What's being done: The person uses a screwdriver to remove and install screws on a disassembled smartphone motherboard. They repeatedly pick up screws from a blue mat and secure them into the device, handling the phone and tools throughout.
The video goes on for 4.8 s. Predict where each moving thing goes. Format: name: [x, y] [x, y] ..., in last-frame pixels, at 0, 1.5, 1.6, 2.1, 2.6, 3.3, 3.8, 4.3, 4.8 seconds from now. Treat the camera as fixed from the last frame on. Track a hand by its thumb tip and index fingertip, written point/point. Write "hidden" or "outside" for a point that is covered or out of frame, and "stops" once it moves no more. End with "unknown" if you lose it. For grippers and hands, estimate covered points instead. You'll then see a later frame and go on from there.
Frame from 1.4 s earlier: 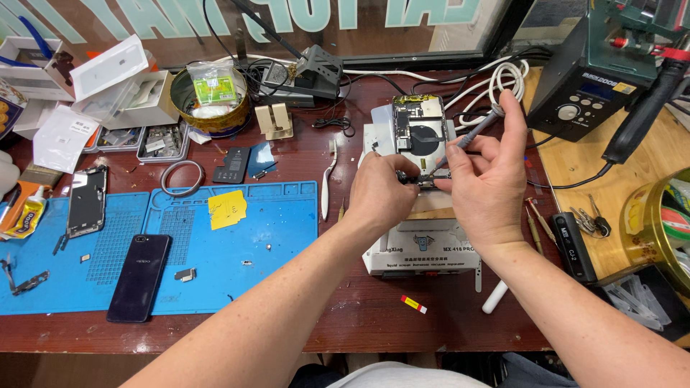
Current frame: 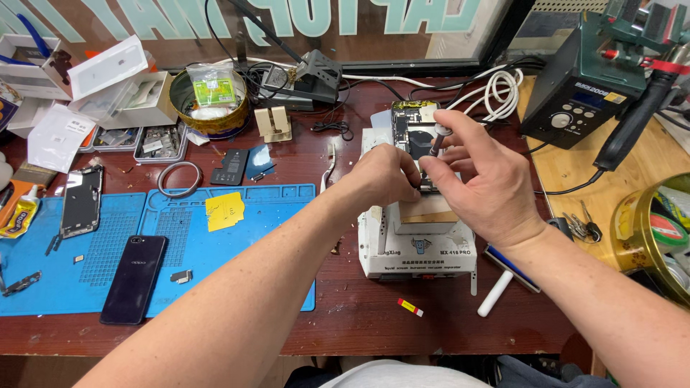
silver-grey precision screwdriver: [438, 144] [435, 160] [436, 160] [475, 134] [458, 163] [450, 163] [345, 163] [319, 197] [300, 221]
left hand: [417, 200]/[413, 187] [419, 200]/[412, 190] [419, 202]/[412, 192] [399, 185]/[395, 166] [399, 188]/[397, 171] [402, 187]/[390, 175] [313, 238]/[311, 235] [233, 262]/[230, 257] [223, 254]/[228, 253]
right hand: [425, 165]/[438, 113] [433, 160]/[422, 144] [432, 162]/[425, 144] [465, 132]/[465, 127] [443, 184]/[446, 176] [428, 187]/[437, 183] [348, 153]/[341, 148] [320, 191]/[322, 190] [296, 217]/[299, 214]

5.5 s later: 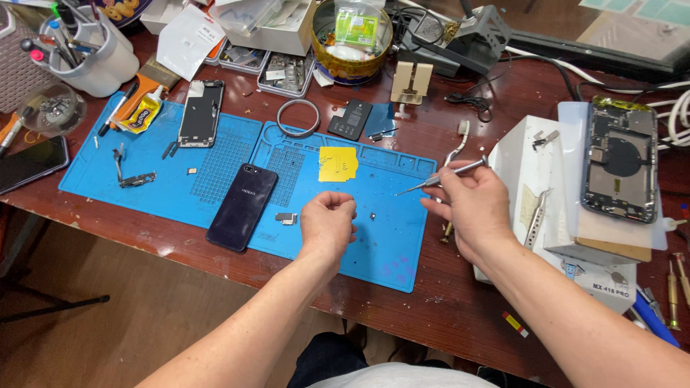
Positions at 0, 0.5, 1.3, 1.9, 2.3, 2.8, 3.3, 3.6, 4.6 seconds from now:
silver-grey precision screwdriver: [442, 177] [683, 154] [683, 174] [676, 178] [677, 178] [674, 178] [672, 179] [673, 179] outside
left hand: [353, 204]/[355, 204] [484, 167]/[481, 163] [598, 201]/[583, 189] [592, 201]/[581, 199] [592, 201]/[581, 201] [591, 201]/[580, 201] [589, 202]/[579, 203] [589, 202]/[579, 203] [579, 212]/[573, 195]
right hand: [444, 171]/[445, 169] outside outside [687, 175]/outside [687, 175]/outside [684, 175]/outside [683, 176]/outside [683, 176]/outside [679, 180]/outside

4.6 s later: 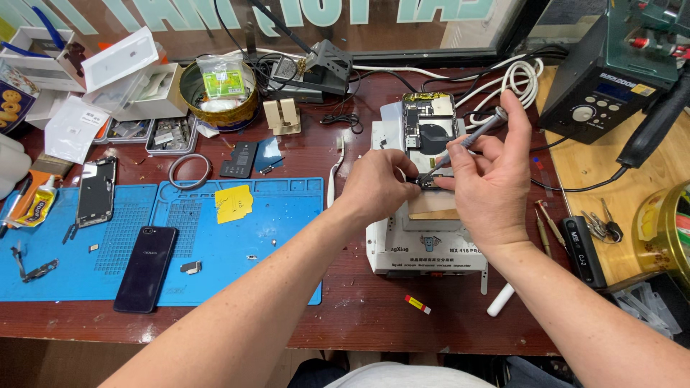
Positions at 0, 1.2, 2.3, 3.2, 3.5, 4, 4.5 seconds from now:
silver-grey precision screwdriver: [468, 141] [468, 143] [474, 140] [466, 140] [455, 140] [433, 146] [434, 151]
right hand: [453, 148]/[505, 94] [461, 144]/[511, 98] [461, 142]/[512, 93] [450, 146]/[499, 92] [438, 154]/[473, 99] [421, 166]/[430, 114] [417, 151]/[428, 137]

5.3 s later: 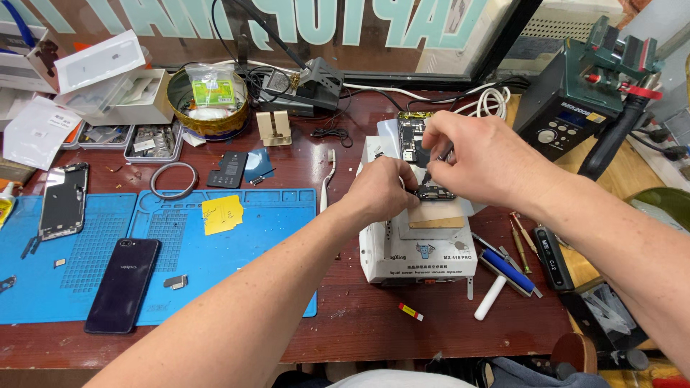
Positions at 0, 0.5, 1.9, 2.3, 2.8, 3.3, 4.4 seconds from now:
silver-grey precision screwdriver: [438, 164] [470, 146] [496, 191] [491, 185] [402, 185] [337, 211] [333, 242]
left hand: [414, 206]/[411, 193] [418, 200]/[411, 178] [442, 222]/[449, 234] [442, 229]/[445, 239] [339, 248]/[340, 258] [268, 278]/[272, 286] [288, 281]/[269, 259]
right hand: [433, 163]/[430, 143] [465, 143]/[473, 130] [489, 185]/[480, 188] [476, 189]/[469, 188] [390, 198]/[406, 145] [327, 223]/[356, 159] [326, 254]/[345, 194]

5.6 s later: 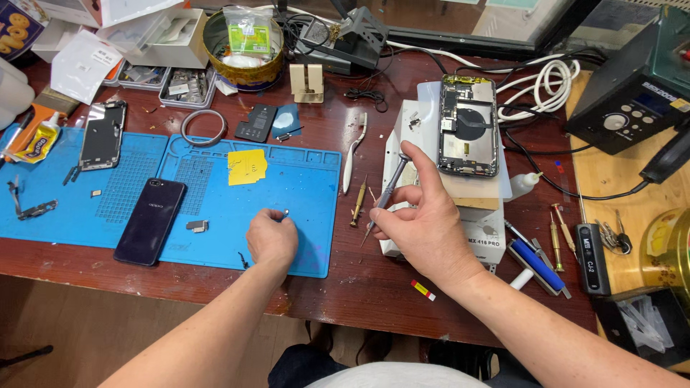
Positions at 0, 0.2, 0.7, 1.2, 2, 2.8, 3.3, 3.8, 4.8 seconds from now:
silver-grey precision screwdriver: [385, 197] [397, 192] [410, 185] [400, 185] [450, 139] [570, 129] [541, 120] [533, 114] [515, 115]
left hand: [287, 220]/[281, 218] [286, 217]/[282, 218] [286, 218]/[283, 219] [285, 218]/[282, 221] [286, 219]/[281, 219] [286, 213]/[282, 219] [376, 159]/[372, 150] [422, 161]/[418, 152] [430, 156]/[433, 149]
right hand: [377, 213]/[405, 144] [388, 211]/[419, 140] [401, 199]/[435, 130] [393, 201]/[424, 130] [435, 152]/[492, 87] [551, 130]/[636, 96] [529, 123]/[604, 86] [518, 117]/[593, 74] [496, 118]/[583, 62]

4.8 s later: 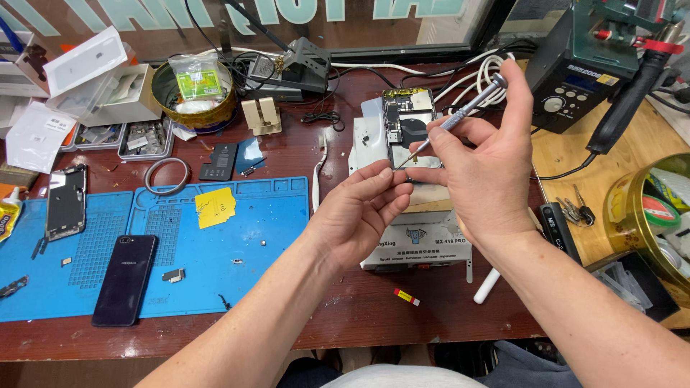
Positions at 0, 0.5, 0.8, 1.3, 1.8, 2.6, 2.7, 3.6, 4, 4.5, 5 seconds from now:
silver-grey precision screwdriver: [451, 123] [449, 122] [446, 121] [442, 120] [439, 106] [447, 120] [447, 121] [447, 124] [447, 123] [448, 125] [440, 131]
left hand: [385, 171]/[389, 163] [380, 166]/[384, 159] [381, 168]/[387, 159] [386, 171]/[389, 162] [397, 158]/[397, 119] [399, 170]/[389, 120] [399, 170]/[391, 120] [396, 172]/[387, 122] [399, 172]/[388, 124] [399, 174]/[390, 127] [382, 175]/[386, 152]
right hand: [433, 130]/[501, 65] [434, 125]/[503, 64] [434, 127]/[502, 63] [429, 135]/[492, 58] [424, 119]/[483, 40] [429, 127]/[496, 66] [431, 128]/[498, 68] [429, 131]/[494, 71] [431, 130]/[495, 71] [431, 132]/[497, 73] [424, 142]/[481, 81]

